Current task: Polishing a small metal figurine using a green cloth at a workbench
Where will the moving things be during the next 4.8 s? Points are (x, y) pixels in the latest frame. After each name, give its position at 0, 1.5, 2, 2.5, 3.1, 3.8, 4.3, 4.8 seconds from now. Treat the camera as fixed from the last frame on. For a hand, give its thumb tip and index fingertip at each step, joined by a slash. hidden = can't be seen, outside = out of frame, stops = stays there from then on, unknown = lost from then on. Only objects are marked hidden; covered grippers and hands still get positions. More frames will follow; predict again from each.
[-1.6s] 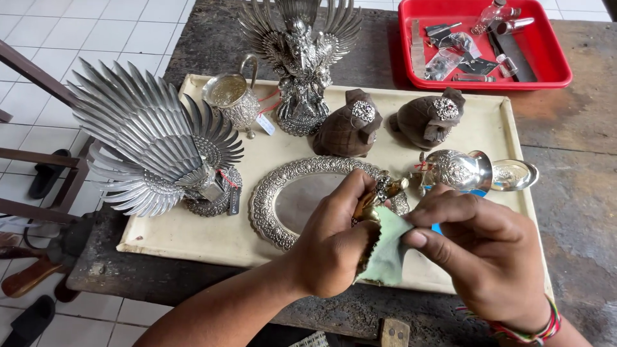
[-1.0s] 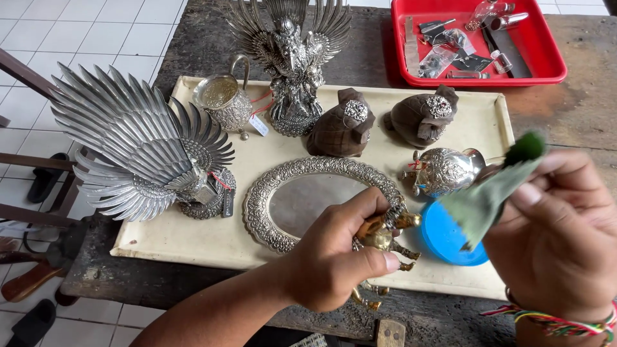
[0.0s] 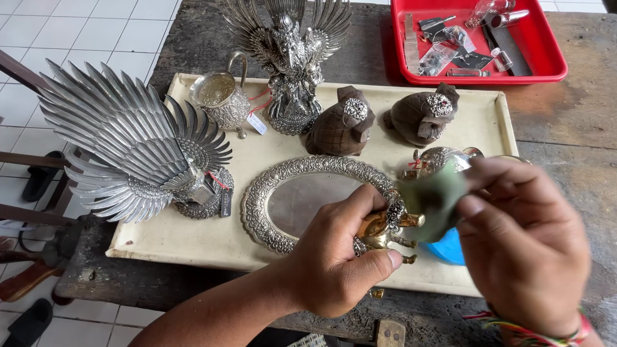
gold and silver animal figurine: (380, 233) (381, 223) (372, 216) (377, 220) (387, 203) (373, 224) (374, 228) (370, 229)
green polishing cloth: (436, 200) (419, 206) (415, 212) (413, 197) (410, 190) (410, 230) (415, 233) (409, 229)
left hand: (391, 255)/(389, 229) (396, 227)/(389, 207) (382, 224)/(374, 208) (381, 224)/(378, 206) (381, 202)/(377, 189) (362, 222)/(367, 206) (371, 230)/(368, 207) (362, 228)/(365, 205)
right hand: (472, 210)/(477, 169) (426, 214)/(434, 205) (419, 213)/(420, 199) (434, 197)/(427, 187) (419, 208)/(413, 172) (404, 238)/(407, 228) (407, 237)/(413, 242) (406, 235)/(402, 234)

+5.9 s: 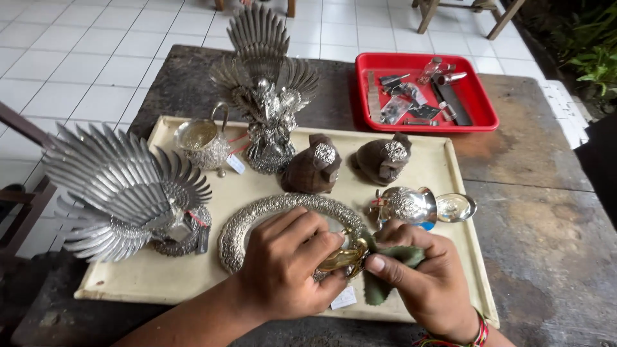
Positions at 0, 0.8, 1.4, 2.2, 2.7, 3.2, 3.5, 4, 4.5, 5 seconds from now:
green polishing cloth: (386, 267) (382, 257) (362, 244) (395, 251) (372, 241) (378, 246) (380, 240) (393, 251) (388, 255) (382, 246)
left hand: (335, 258)/(335, 244) (333, 254)/(330, 245) (326, 235)/(325, 235) (341, 259)/(342, 238) (329, 244)/(331, 233) (327, 246)/(337, 234) (324, 247)/(333, 231) (325, 249)/(333, 231) (325, 251)/(334, 237) (344, 253)/(336, 230)
right hand: (370, 263)/(387, 272) (377, 257)/(371, 254) (360, 257)/(344, 235) (380, 247)/(404, 260) (368, 259)/(355, 247) (380, 262)/(373, 258) (376, 257)/(367, 239) (376, 254)/(376, 246) (373, 261)/(379, 259) (372, 253)/(374, 251)

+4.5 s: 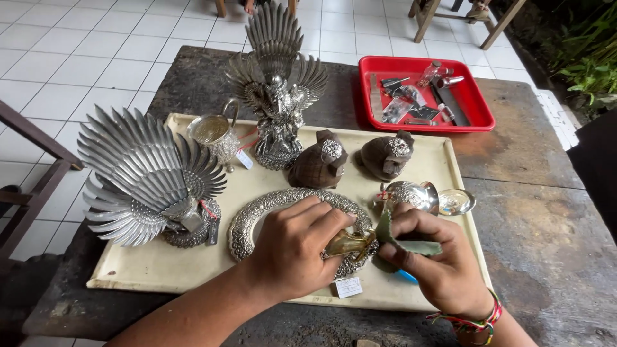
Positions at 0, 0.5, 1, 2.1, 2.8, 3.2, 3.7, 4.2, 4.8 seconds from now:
green polishing cloth: (397, 242) (391, 235) (385, 237) (381, 222) (373, 225) (394, 240) (394, 245) (380, 271) (371, 239)
left hand: (336, 239)/(346, 224) (355, 241)/(347, 218) (341, 233)/(346, 218) (341, 238)/(343, 229) (340, 237)/(335, 221) (333, 238)/(345, 218) (333, 233)/(346, 216) (330, 242)/(346, 222) (339, 242)/(335, 229)
right hand: (383, 249)/(388, 247) (382, 242)/(383, 240) (380, 251)/(391, 248) (392, 229)/(374, 230) (377, 244)/(363, 229) (385, 239)/(400, 240) (379, 237)/(384, 268) (382, 244)/(397, 269) (376, 256)/(360, 232)

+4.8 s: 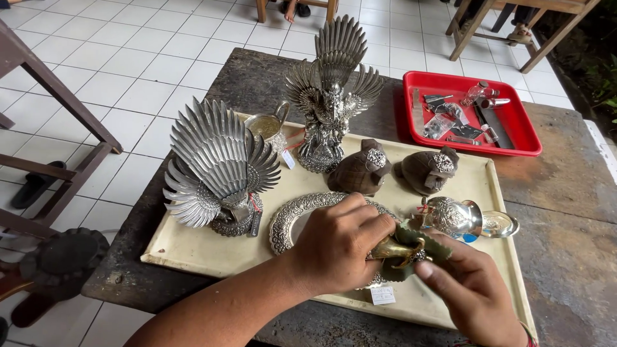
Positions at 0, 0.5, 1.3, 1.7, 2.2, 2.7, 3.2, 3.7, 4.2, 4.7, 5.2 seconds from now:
gold and silver animal figurine: (393, 252) (394, 252) (394, 247) (393, 247) (393, 246) (390, 242) stops
green polishing cloth: (412, 251) (413, 252) (439, 266) (413, 260) (419, 250) (426, 258) (409, 246) (413, 240) (416, 236) (415, 244) (412, 248)
left hand: (382, 249)/(380, 235) (382, 248)/(387, 232) (383, 244)/(393, 228) (372, 242)/(384, 233) (376, 237)/(382, 231) (382, 239)/(382, 228) (378, 240)/(375, 229) (375, 240)/(376, 225) (373, 241)/(381, 224) (376, 238)/(380, 224) (380, 241)/(388, 219)
right hand: (417, 268)/(401, 243) (417, 269)/(406, 258) (416, 261)/(436, 270) (427, 256)/(412, 259) (425, 253)/(421, 255) (425, 252)/(421, 239) (416, 252)/(409, 232) (418, 247)/(411, 233) (419, 247)/(423, 227) (417, 246)/(415, 234) (418, 250)/(407, 230)

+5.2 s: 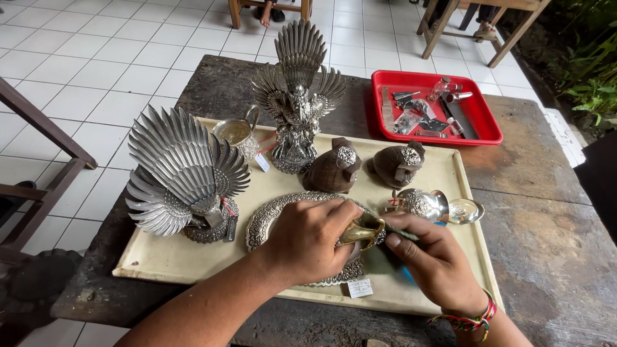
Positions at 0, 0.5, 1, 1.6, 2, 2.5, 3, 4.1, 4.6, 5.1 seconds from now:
green polishing cloth: (384, 240) (378, 240) (401, 244) (385, 224) (380, 230) (388, 251) (387, 246) (387, 235) (391, 229) (395, 232)
left hand: (352, 235)/(357, 213) (349, 235)/(356, 213) (356, 242)/(360, 227) (353, 241)/(352, 226) (351, 234)/(351, 217) (354, 242)/(358, 205) (357, 245)/(363, 194) (355, 242)/(361, 191) (357, 249)/(369, 198) (359, 248)/(370, 207)
right hand: (390, 241)/(378, 223) (391, 239)/(383, 229) (396, 234)/(402, 231) (393, 236)/(382, 218) (390, 230)/(383, 208) (389, 243)/(393, 241) (394, 237)/(383, 223) (394, 235)/(385, 210) (400, 248)/(405, 200) (397, 249)/(408, 212)

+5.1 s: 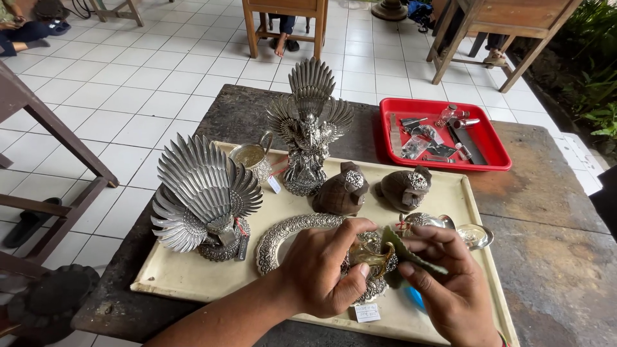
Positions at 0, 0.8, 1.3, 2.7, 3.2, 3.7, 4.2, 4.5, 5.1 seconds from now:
gold and silver animal figurine: (369, 258) (369, 252) (369, 253) (371, 260) (377, 262) (380, 267) (368, 253) (371, 258) (367, 265)
green polishing cloth: (402, 254) (392, 255) (395, 257) (395, 273) (400, 275) (404, 282) (391, 245) (396, 257) (395, 275)
left hand: (364, 267)/(375, 227) (361, 262)/(367, 224) (362, 263)/(371, 230) (369, 258)/(378, 234) (368, 273)/(381, 231) (370, 278)/(384, 235) (368, 260)/(372, 219) (365, 265)/(372, 221) (366, 274)/(370, 228)
right hand: (404, 270)/(415, 234) (400, 265)/(394, 248) (401, 266)/(396, 248) (401, 263)/(402, 268) (404, 253)/(404, 266) (405, 261)/(410, 277) (396, 263)/(389, 252) (415, 259)/(394, 247) (402, 270)/(389, 268)

